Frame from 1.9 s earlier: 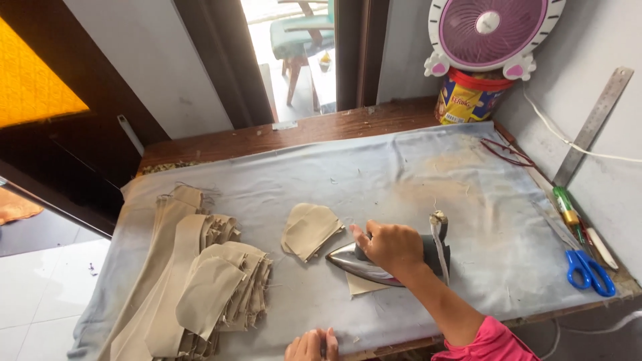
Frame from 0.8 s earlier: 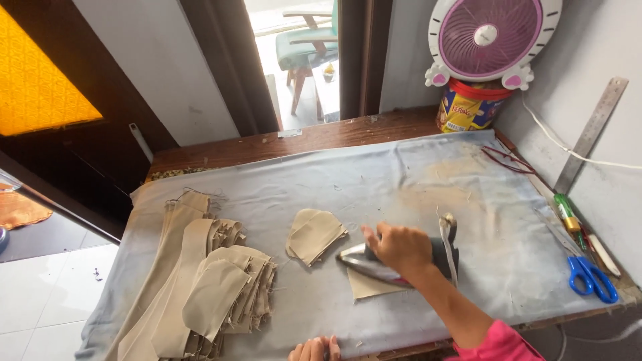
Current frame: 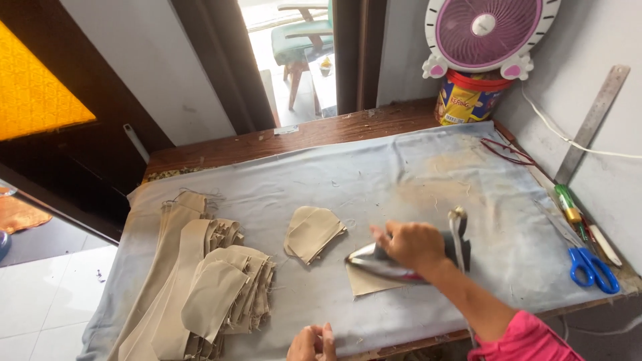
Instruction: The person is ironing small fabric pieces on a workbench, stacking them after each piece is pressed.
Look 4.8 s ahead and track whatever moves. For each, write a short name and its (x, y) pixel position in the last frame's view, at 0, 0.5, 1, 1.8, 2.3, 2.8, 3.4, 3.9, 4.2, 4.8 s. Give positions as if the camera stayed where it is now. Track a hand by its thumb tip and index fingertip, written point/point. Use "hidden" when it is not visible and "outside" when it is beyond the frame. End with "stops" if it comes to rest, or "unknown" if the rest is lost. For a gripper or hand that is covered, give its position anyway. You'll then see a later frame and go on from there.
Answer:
clothes iron: (407, 259) (441, 216) (441, 215) (438, 215) (436, 216) (432, 237) (402, 236) (461, 227) (430, 267) (377, 288)
beige fabric pocket flap: (375, 282) (387, 272) (211, 293) (215, 300) stops
beige fabric pocket flap: (316, 233) (316, 233) (316, 233) (319, 230) (371, 264) (371, 273) (352, 323) (353, 293) stops
left hand: (326, 326)/(325, 340) (375, 279)/(353, 263) (197, 307)/(179, 311) (320, 246)/(293, 236) (348, 255)/(344, 249) (310, 302)/(308, 295) (344, 313)/(329, 301) (335, 281)/(331, 273) (306, 310)/(298, 301) (295, 316)/(292, 307)
right hand: (374, 232)/(398, 245) (413, 176)/(426, 190) (414, 174)/(425, 189) (414, 176)/(427, 192) (411, 178)/(425, 192) (396, 209)/(418, 227) (375, 199)/(390, 216) (442, 178)/(448, 203) (401, 227)/(408, 243) (336, 266)/(367, 272)

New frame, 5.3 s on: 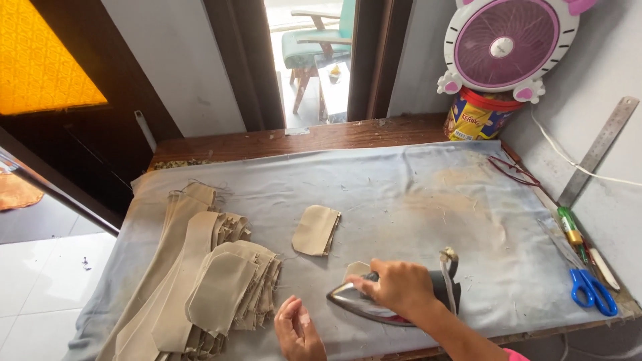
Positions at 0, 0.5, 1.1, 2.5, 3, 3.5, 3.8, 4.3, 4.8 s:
clothes iron: (393, 297) (392, 286) (395, 277) (395, 286) (396, 283) (400, 285) (399, 282) (403, 273) (405, 273)
right hand: (352, 279)/(384, 278) (351, 266)/(382, 273) (355, 252)/(387, 263) (355, 264)/(385, 273) (355, 260)/(385, 269) (359, 263)/(390, 272) (359, 256)/(390, 268) (363, 250)/(394, 262) (364, 249)/(395, 260)

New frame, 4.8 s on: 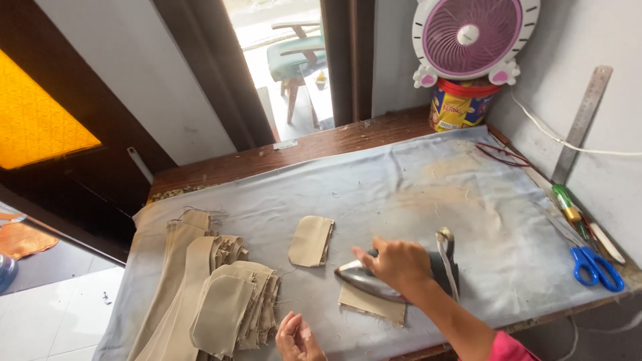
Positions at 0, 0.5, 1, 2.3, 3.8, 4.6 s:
clothes iron: (397, 275) (396, 270) (424, 237) (429, 235) (405, 255) (385, 262)
beige fabric pocket flap: (311, 242) (311, 242) (311, 242) (312, 241) (354, 271) (354, 271)
left hand: (303, 326)/(301, 318) (304, 327)/(301, 320) (331, 304)/(322, 289) (316, 260)/(293, 256) (333, 320)/(329, 335) (338, 322)/(328, 344)
right hand: (355, 256)/(387, 264) (355, 249)/(386, 258) (388, 210)/(410, 221) (394, 202)/(411, 207) (371, 241)/(396, 244) (350, 240)/(377, 249)

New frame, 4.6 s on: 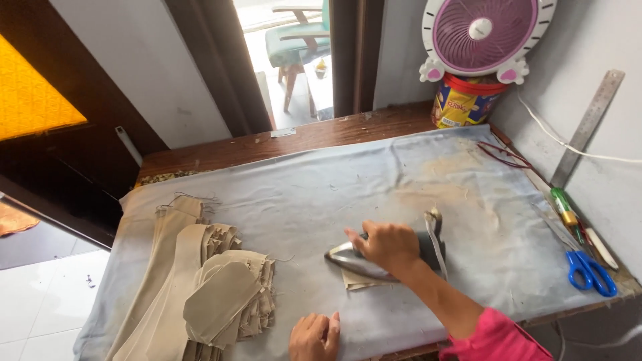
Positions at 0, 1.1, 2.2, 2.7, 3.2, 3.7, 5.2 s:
clothes iron: (385, 258) (388, 279) (386, 269) (386, 271) (386, 271) (386, 267) (390, 247)
right hand: (350, 233)/(377, 244) (348, 254)/(378, 263) (348, 243)/(376, 253) (348, 243)/(375, 252) (348, 247)/(376, 255) (347, 244)/(374, 252) (355, 221)/(380, 234)

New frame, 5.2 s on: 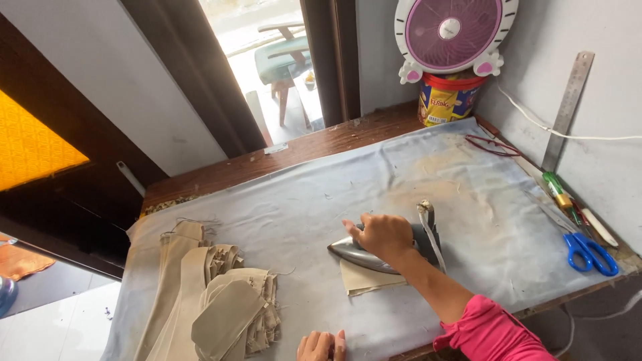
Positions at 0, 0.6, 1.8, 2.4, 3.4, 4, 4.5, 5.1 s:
clothes iron: (384, 249) (395, 255) (388, 268) (402, 270) (392, 273) (393, 272) (391, 273) (460, 171)
right hand: (347, 227)/(373, 237) (359, 232)/(385, 241) (346, 249)/(376, 256) (359, 249)/(390, 257) (350, 257)/(383, 264) (351, 253)/(382, 260) (348, 259)/(375, 262) (492, 162)/(478, 165)

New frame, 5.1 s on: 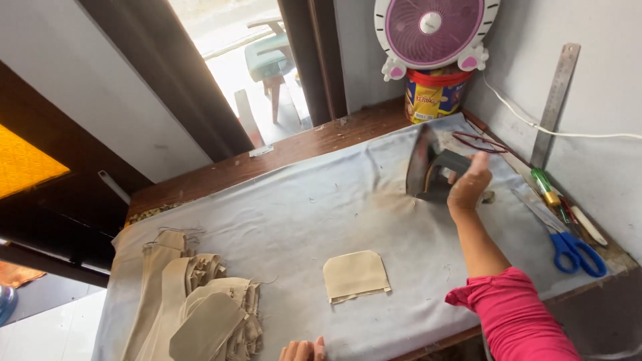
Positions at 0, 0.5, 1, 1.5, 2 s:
clothes iron: (441, 170) (452, 182) stops
beige fabric pocket flap: (356, 276) (357, 274) (197, 332) (216, 319) (210, 326)
left hand: (317, 339)/outside (344, 281)/(325, 269) (195, 350)/(168, 356) (208, 347)/(199, 344) (211, 350)/(189, 348)
right hand: (476, 159)/(462, 162) (508, 190)/(502, 175) (473, 270)/(467, 264) (267, 328)/(273, 305) (246, 322)/(247, 286)

